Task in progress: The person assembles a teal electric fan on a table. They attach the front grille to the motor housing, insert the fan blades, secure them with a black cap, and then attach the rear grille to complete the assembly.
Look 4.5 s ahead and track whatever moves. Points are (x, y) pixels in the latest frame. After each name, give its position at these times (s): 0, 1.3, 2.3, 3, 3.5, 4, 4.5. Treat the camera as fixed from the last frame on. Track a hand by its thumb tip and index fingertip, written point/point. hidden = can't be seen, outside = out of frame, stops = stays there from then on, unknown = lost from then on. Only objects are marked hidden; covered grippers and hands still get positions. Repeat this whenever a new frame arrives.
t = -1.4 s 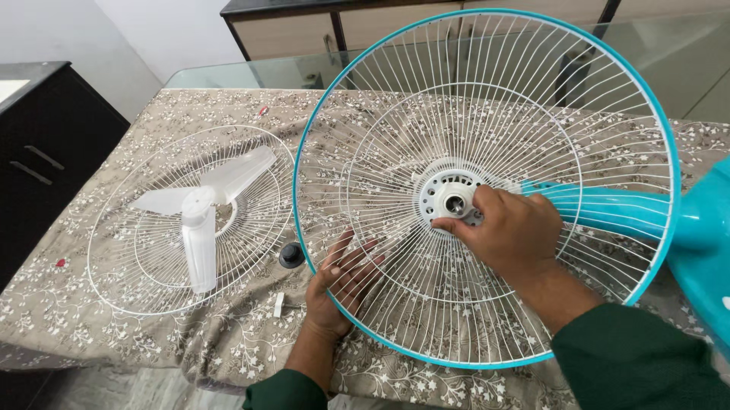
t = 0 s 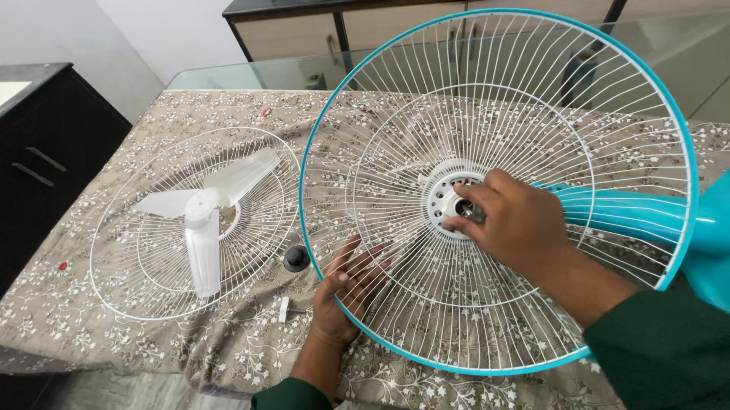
right hand: (449, 234)/(462, 193) (444, 232)/(489, 218) (490, 204)/(452, 187) (490, 210)/(454, 184) (480, 226)/(473, 185) (458, 235)/(479, 195) (477, 217)/(462, 184)

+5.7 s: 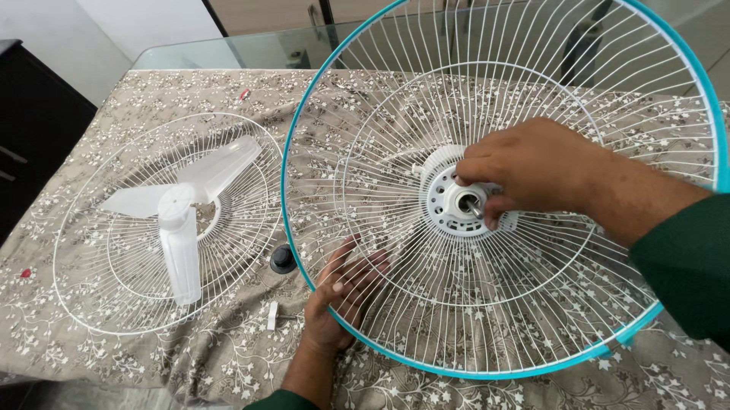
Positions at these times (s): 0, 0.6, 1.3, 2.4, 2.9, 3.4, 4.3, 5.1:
teal table fan with teal-rimmed grille: (525, 196) (524, 191) (526, 191) (524, 190) (542, 188) (534, 188) (541, 201) (541, 201)
translucent white three-blade propeller: (176, 203) (176, 203) (176, 203) (176, 203) (176, 203) (166, 207) (433, 162) (469, 204)
left hand: (340, 282)/(355, 239) (339, 281)/(354, 238) (340, 284)/(354, 237) (323, 278)/(328, 243) (217, 275)/(197, 267) (205, 277)/(168, 266) (352, 346)/(328, 246) (366, 328)/(368, 237)
right hand: (488, 223)/(469, 186) (452, 236)/(498, 212) (456, 233)/(459, 183) (406, 280)/(410, 231) (349, 355)/(333, 333) (361, 361)/(351, 339) (567, 271)/(598, 239) (529, 281)/(508, 222)

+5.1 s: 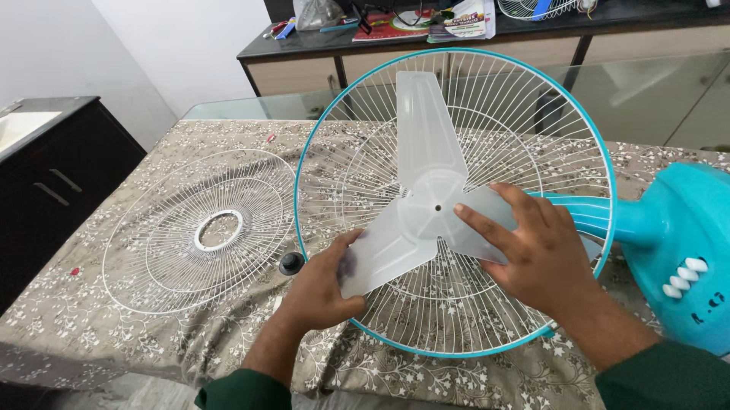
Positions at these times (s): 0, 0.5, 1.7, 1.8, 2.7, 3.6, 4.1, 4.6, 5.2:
black round cap: (292, 263) (292, 263) (295, 264) (296, 266) (282, 262) (445, 252) (436, 214) (439, 217) (436, 211)
left hand: (356, 298)/(362, 231) (382, 296)/(357, 227) (300, 280)/(296, 257) (300, 280)/(293, 258) (288, 268)/(275, 256) (458, 283)/(438, 234) (430, 241)/(414, 195) stops
right hand: (482, 264)/(457, 210) (466, 262)/(455, 210) (384, 298)/(379, 243) (389, 292)/(387, 233) (405, 285)/(413, 231) (443, 281)/(451, 242) (431, 243)/(443, 200) (437, 247)/(435, 209) (446, 236)/(431, 201)

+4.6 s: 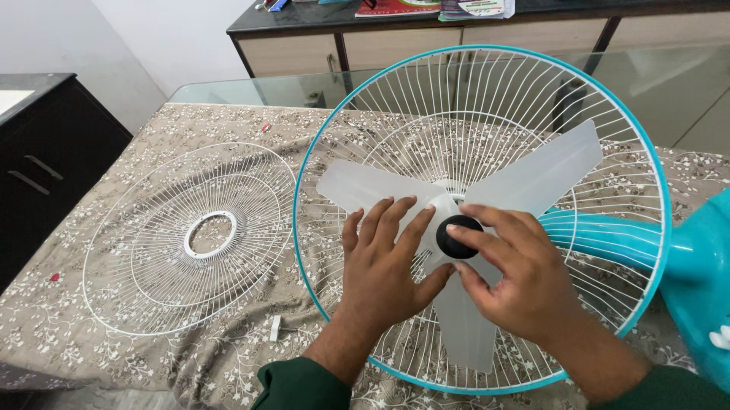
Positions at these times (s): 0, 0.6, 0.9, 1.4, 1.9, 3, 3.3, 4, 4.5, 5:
left hand: (448, 265)/(430, 208) (448, 262)/(429, 207) (446, 260)/(428, 206) (445, 258)/(428, 206) (448, 258)/(429, 204) (447, 260)/(429, 206) (447, 257)/(428, 205) (444, 256)/(429, 206) (446, 259)/(427, 207) (445, 277)/(401, 225)
right hand: (455, 270)/(454, 229) (468, 261)/(451, 221) (461, 263)/(443, 241) (459, 260)/(447, 243) (457, 255)/(446, 231) (454, 255)/(456, 233) (447, 275)/(438, 255) (448, 266)/(440, 247) (445, 250)/(461, 225) (447, 254)/(465, 228)

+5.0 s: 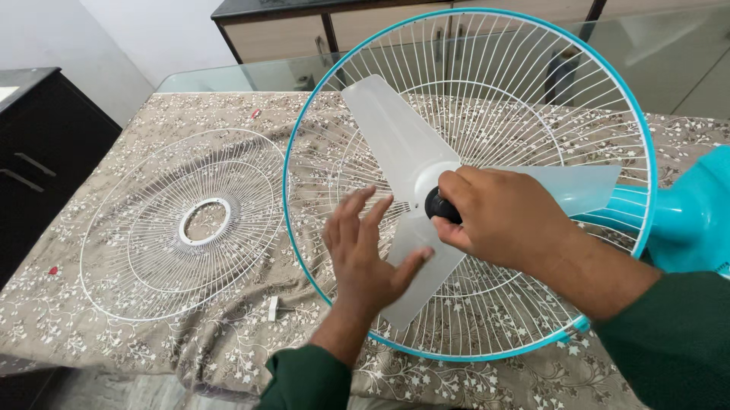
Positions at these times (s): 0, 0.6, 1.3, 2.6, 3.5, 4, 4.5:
left hand: (436, 248)/(390, 198) (328, 166)/(309, 163) (456, 286)/(408, 216) (499, 290)/(413, 235) (364, 203)/(325, 188) (463, 300)/(404, 232) (363, 254)/(385, 181)
right hand: (437, 225)/(454, 198) (429, 215)/(450, 204) (453, 243)/(436, 242) (428, 221)/(451, 199) (437, 228)/(452, 196) (427, 211)/(452, 206) (427, 206)/(452, 201)

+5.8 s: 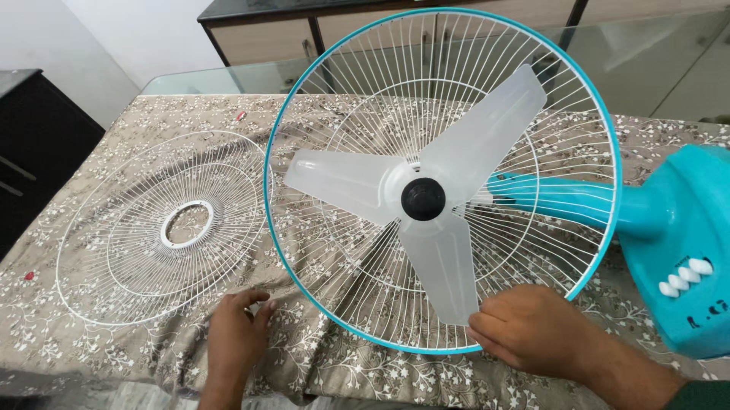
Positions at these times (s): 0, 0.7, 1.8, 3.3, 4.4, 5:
teal table fan with teal-rimmed grille: (484, 191) (484, 191) (481, 183) (475, 167) (476, 172) (474, 174)
small white knob with metal pin: (255, 306) (481, 309) (593, 235) (562, 270) outside hidden
left hand: (273, 303)/(261, 296) (489, 311)/(463, 268) (283, 245)/(309, 241) (278, 175)/(310, 177) (456, 308)/(461, 314) (460, 292)/(483, 300)
right hand: (476, 339)/(482, 331) (486, 306)/(471, 304) (635, 180)/(581, 195) (585, 231)/(543, 241) outside (619, 118)/(629, 125)

